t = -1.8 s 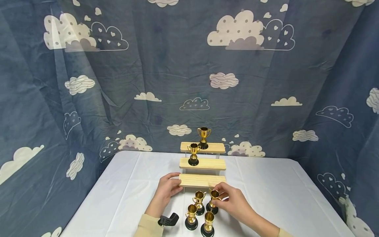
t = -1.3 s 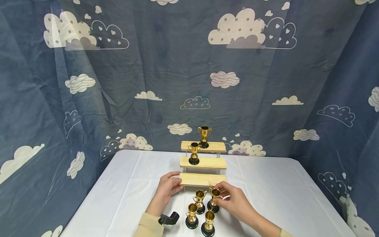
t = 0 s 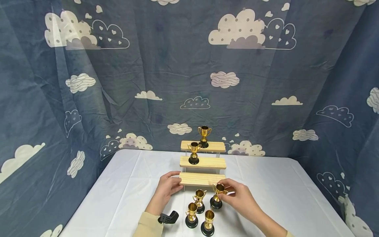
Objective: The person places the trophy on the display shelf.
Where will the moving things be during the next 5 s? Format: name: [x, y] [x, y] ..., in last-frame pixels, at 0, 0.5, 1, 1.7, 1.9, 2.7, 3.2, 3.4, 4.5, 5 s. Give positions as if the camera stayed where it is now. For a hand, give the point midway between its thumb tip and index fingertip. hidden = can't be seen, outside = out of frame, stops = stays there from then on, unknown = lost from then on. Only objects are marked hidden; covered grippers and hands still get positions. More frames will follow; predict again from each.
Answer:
small gold trophy with black base: [218, 196] [218, 195] [219, 192] [219, 187] [219, 186] [219, 181] [218, 177] [218, 175] [218, 169] [217, 167]
right hand: [222, 189] [223, 187] [225, 183] [225, 178] [225, 177] [224, 171] [224, 167] [225, 165] [223, 160] [223, 158]

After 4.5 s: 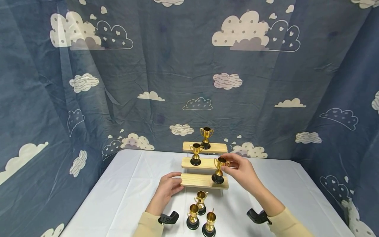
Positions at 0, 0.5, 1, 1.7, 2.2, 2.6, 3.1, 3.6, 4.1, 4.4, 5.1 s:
small gold trophy with black base: [220, 170] [219, 168] [219, 166] [218, 163] [218, 160] [217, 158] stops
right hand: [225, 162] [225, 159] [224, 157] [224, 154] [224, 151] [222, 150] stops

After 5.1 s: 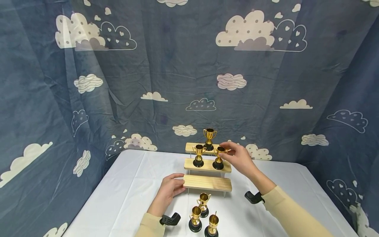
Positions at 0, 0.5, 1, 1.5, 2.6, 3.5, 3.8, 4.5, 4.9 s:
right hand: [224, 149] [225, 149] [228, 148] [233, 149] [234, 165] [226, 183] [224, 188] [220, 201] [218, 208]

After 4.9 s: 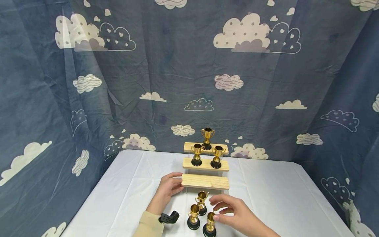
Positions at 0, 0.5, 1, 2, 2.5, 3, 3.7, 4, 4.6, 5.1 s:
right hand: [216, 206] [214, 211] [214, 213] [214, 215] [214, 216] [215, 215] [216, 215] [217, 214] [217, 212] [218, 210]

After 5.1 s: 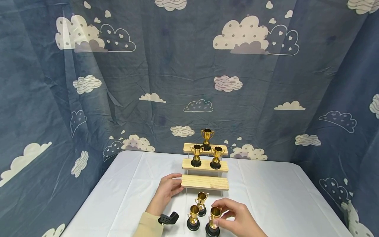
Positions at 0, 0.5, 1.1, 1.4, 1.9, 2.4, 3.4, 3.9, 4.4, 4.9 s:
small gold trophy with black base: [214, 222] [213, 220] [211, 214] [210, 212] [210, 206] [210, 197] [208, 185] [205, 181] [202, 177] [199, 175]
right hand: [218, 211] [218, 208] [215, 203] [214, 200] [215, 195] [215, 186] [213, 176] [210, 171] [207, 168] [204, 166]

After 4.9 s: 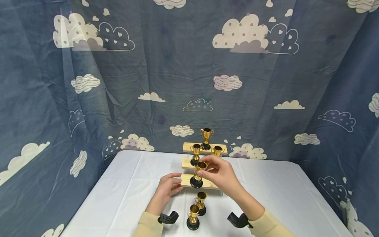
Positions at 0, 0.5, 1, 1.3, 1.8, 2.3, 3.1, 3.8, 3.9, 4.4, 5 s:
small gold trophy with black base: [199, 174] [196, 174] [194, 172] [193, 172] stops
right hand: [204, 166] [201, 166] [198, 165] [196, 165] [196, 165] [196, 166] [195, 166] [196, 166] [196, 166] [200, 167] [206, 170]

